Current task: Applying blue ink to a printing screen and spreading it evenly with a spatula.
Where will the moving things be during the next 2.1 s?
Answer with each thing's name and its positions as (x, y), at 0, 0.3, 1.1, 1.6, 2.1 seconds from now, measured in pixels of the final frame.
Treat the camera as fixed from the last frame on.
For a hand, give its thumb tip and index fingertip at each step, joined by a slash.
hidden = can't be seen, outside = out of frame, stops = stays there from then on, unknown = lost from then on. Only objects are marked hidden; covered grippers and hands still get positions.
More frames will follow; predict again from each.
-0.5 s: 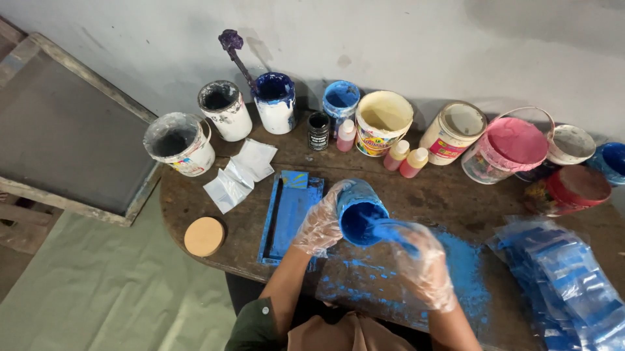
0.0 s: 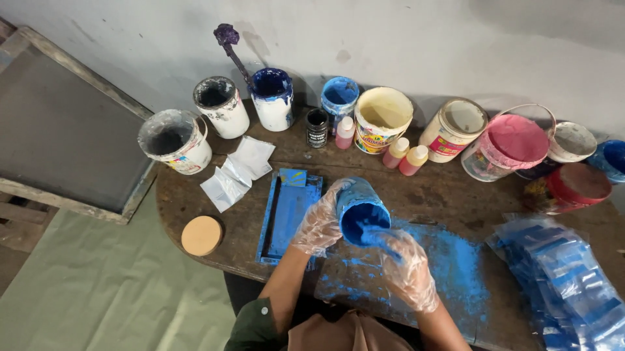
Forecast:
blue ink-coated spatula: (377, 240) (404, 247) (398, 255) (401, 241) (395, 232)
right hand: (388, 245)/(377, 237) (413, 260)/(406, 251) (407, 264)/(403, 256) (408, 251)/(425, 248) (396, 239)/(400, 235)

